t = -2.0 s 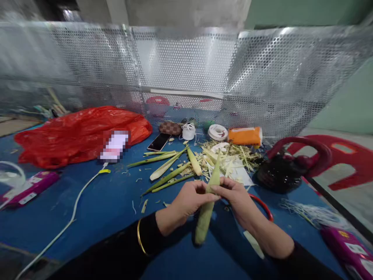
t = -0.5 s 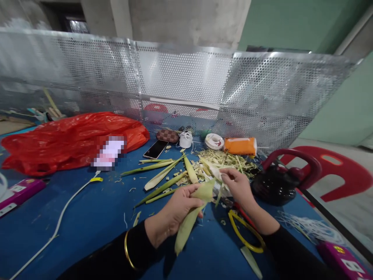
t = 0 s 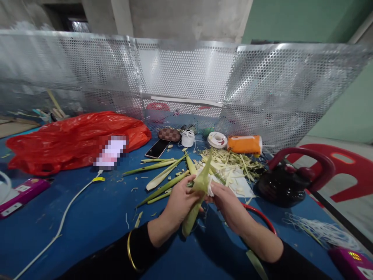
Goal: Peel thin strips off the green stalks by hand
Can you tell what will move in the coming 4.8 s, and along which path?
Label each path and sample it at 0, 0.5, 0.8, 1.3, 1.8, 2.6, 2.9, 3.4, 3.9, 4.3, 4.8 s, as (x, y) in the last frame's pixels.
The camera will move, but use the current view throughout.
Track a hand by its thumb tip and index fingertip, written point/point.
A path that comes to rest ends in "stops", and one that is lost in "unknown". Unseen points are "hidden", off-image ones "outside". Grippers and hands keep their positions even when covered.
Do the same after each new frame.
long green stalk husk: (197, 196) (200, 196) (198, 214) (201, 209) (205, 205) (204, 196) (205, 193) (201, 203) (189, 186) (179, 177) (184, 184)
crumpled white tissue: (211, 187) (204, 180) (204, 187) (207, 187) (224, 179) (211, 202) (214, 188) (224, 180) (192, 213) (213, 211) (234, 180)
left hand: (208, 192)/(199, 177) (208, 195)/(203, 181) (207, 205)/(209, 187) (206, 208)/(206, 188) (208, 209)/(205, 190) (209, 189)/(211, 184) (204, 184)/(206, 181) (199, 190)/(204, 197) (188, 178)/(191, 181) (170, 163)/(177, 162) (181, 170)/(186, 171)
right hand: (206, 186)/(201, 190) (208, 183)/(201, 185) (200, 191)/(198, 195) (202, 195)/(200, 193) (216, 179)/(216, 180) (201, 195)/(197, 197) (206, 195)/(206, 200) (220, 185)/(212, 175) (197, 211)/(191, 211) (210, 202)/(213, 209) (197, 204)/(199, 207)

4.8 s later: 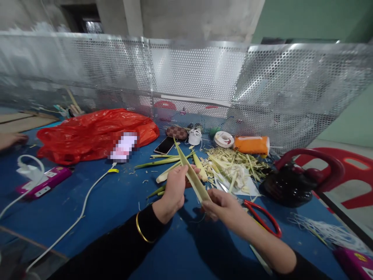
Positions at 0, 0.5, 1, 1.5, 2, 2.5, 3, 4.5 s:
long green stalk husk: (193, 177) (203, 177) (212, 191) (207, 191) (202, 184) (197, 174) (202, 181) (192, 188)
red and yellow scissors: (254, 212) (254, 212) (254, 212) (247, 212) (254, 215) (252, 214) (245, 215) (265, 214)
left hand: (190, 164)/(195, 166) (184, 156)/(184, 161) (210, 180)/(208, 169) (209, 190)/(208, 196) (207, 185)/(205, 189) (199, 174)/(199, 176) (206, 180)/(204, 183) (205, 174)/(206, 174)
right hand: (205, 197)/(206, 200) (225, 196)/(231, 211) (232, 191)/(236, 204) (258, 219)/(248, 202) (265, 228)/(250, 201) (282, 222)/(243, 213) (238, 234)/(231, 205) (264, 217)/(263, 203)

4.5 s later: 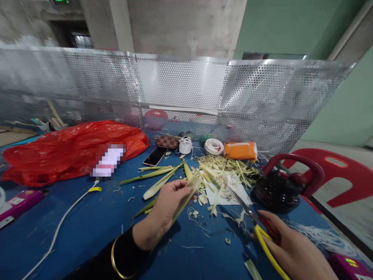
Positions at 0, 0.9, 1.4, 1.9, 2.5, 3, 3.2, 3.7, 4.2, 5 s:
long green stalk husk: (181, 205) (166, 207) (167, 211) (166, 214) (168, 218) (172, 221) (178, 218) (182, 214) (187, 214) (190, 215)
red and yellow scissors: (258, 225) (270, 232) (278, 236) (263, 264) (249, 263) (244, 211) (241, 211) (243, 208) stops
short pale husk offcut: (253, 270) (253, 270) (227, 210) hidden hidden hidden hidden hidden hidden hidden
left hand: (194, 188)/(194, 187) (178, 176)/(180, 172) (181, 179)/(182, 176) (181, 180)/(183, 178) (183, 183)/(185, 182) (186, 186)/(185, 182) (189, 186)/(187, 183) (189, 186)/(187, 188) (191, 187)/(190, 190) (186, 185)/(185, 191)

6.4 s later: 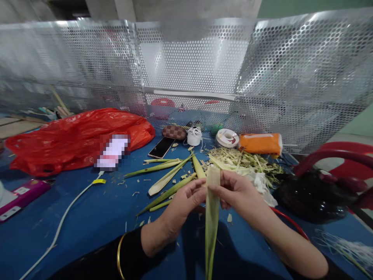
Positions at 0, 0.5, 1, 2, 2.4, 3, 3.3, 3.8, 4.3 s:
long green stalk husk: (212, 218) (202, 213) (200, 225) (198, 228) stops
left hand: (212, 190)/(214, 181) (205, 189)/(205, 193) (206, 191)/(204, 195) (205, 188)/(203, 194) (204, 190)/(201, 197) (203, 188)/(201, 194) (202, 187)/(203, 189) (205, 190)/(206, 190) (204, 191)/(204, 193)
right hand: (207, 187)/(211, 188) (206, 190)/(209, 196) (203, 190)/(209, 196) (203, 194)/(208, 199) (205, 196)/(208, 201) (204, 193)/(207, 200) (202, 191)/(203, 196) (203, 192)/(206, 195) (202, 194)/(207, 198)

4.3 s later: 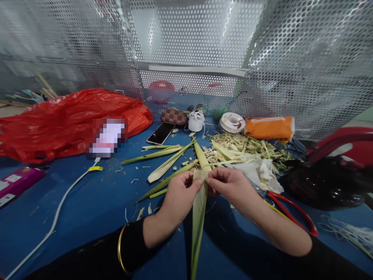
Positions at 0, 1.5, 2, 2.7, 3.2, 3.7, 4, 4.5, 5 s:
long green stalk husk: (198, 216) (205, 214) (205, 213) (209, 211) (209, 207) (202, 191) (206, 195) (200, 185) (202, 182)
left hand: (207, 179)/(206, 180) (207, 178)/(207, 180) (202, 174)/(201, 176) (203, 174)/(204, 173) (202, 175)/(203, 173) (196, 169)/(194, 168) (203, 175)/(203, 175) (195, 170)/(195, 173) (204, 176)/(204, 175)
right hand: (205, 181)/(210, 186) (208, 182)/(209, 187) (203, 177)/(206, 185) (204, 176)/(209, 186) (206, 173)/(211, 184) (203, 179)/(208, 191) (207, 176)/(210, 187) (202, 181)/(206, 188) (208, 172)/(212, 182)

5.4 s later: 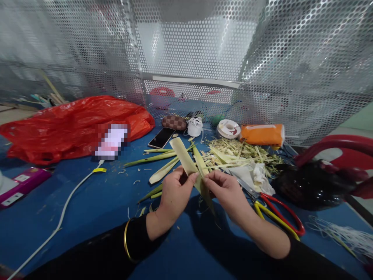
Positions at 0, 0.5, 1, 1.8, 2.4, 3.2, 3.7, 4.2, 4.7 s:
long green stalk husk: (195, 176) (189, 173) (193, 219) (207, 193) (205, 203) (201, 208) (199, 209) (202, 210) (203, 210)
left hand: (197, 174)/(196, 174) (201, 179)/(202, 179) (206, 195)/(206, 193) (213, 200)/(212, 209) (201, 179)/(198, 187) (203, 180)/(204, 180) (206, 179)/(206, 180) stops
right hand: (202, 178)/(204, 186) (208, 170)/(211, 179) (225, 155)/(226, 164) (209, 174)/(210, 181) (202, 179)/(205, 186) (203, 185)/(204, 190) (202, 186)/(206, 191) (204, 185)/(207, 191) (205, 182)/(204, 186)

